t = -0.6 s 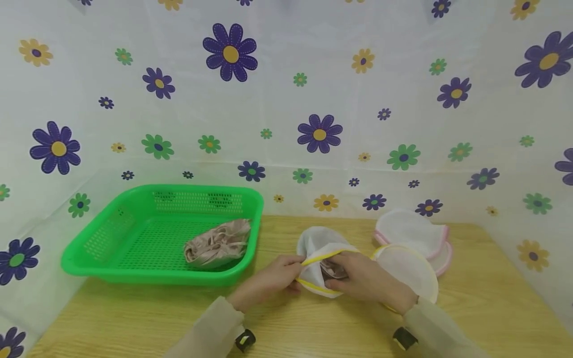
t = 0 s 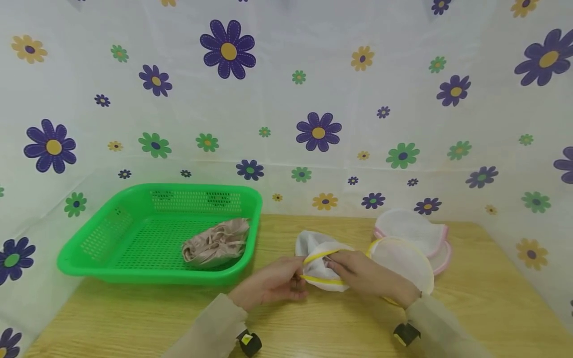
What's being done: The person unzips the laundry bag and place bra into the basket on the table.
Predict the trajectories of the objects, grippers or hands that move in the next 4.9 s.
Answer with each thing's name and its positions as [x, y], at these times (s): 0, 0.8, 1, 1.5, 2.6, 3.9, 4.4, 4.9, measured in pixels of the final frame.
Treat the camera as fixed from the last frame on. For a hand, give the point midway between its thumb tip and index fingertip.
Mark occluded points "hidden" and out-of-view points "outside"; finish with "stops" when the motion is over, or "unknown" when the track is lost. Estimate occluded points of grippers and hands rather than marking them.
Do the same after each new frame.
white mesh laundry bag with yellow trim: [338, 262] [343, 268] [343, 270] [344, 272] [348, 276] stops
beige-pink bra: [332, 264] [340, 268] [343, 273] [338, 270] [341, 274] [337, 273] [339, 271] [343, 271]
left hand: [298, 260] [299, 265] [297, 264] [308, 250] [296, 254] [296, 253] [289, 248] [289, 248]
right hand: [316, 262] [328, 261] [331, 266] [318, 265] [337, 266] [327, 273] [337, 269] [345, 263]

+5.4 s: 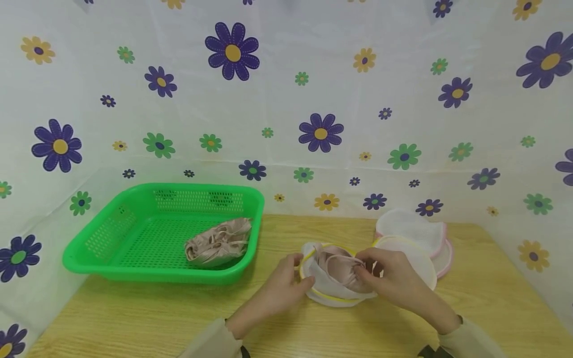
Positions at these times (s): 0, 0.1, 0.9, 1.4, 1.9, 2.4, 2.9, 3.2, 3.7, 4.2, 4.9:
white mesh laundry bag with yellow trim: [349, 278] [349, 278] [335, 264] [321, 243] [321, 243] [322, 242] [323, 239] [324, 237] stops
beige-pink bra: [341, 268] [340, 267] [317, 249] [307, 233] [307, 232] [312, 227] [319, 221] [324, 215] [327, 211] [337, 198] [328, 193]
left hand: [298, 259] [297, 264] [254, 270] [248, 265] [235, 259] [233, 263] [224, 269] [209, 270] [206, 270] [199, 270] [192, 272]
right hand: [342, 262] [342, 260] [313, 241] [306, 224] [310, 227] [313, 217] [322, 206] [327, 199] [334, 193] [345, 185] [335, 180]

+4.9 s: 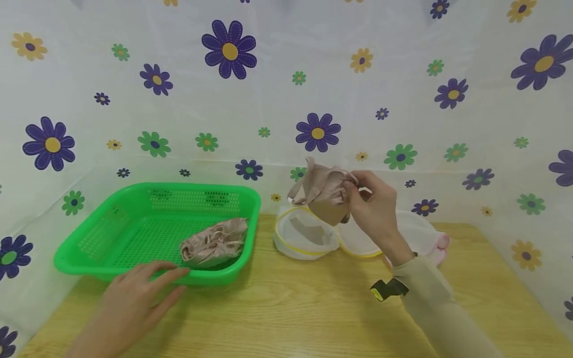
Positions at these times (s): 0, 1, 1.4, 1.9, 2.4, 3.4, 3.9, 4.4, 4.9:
beige-pink bra: [325, 193] [272, 190] [248, 195] [227, 200] [208, 237] [189, 226] stops
right hand: [333, 180] [283, 179] [259, 185] [236, 191] [224, 224] [215, 234] [223, 231] [270, 241] [289, 251]

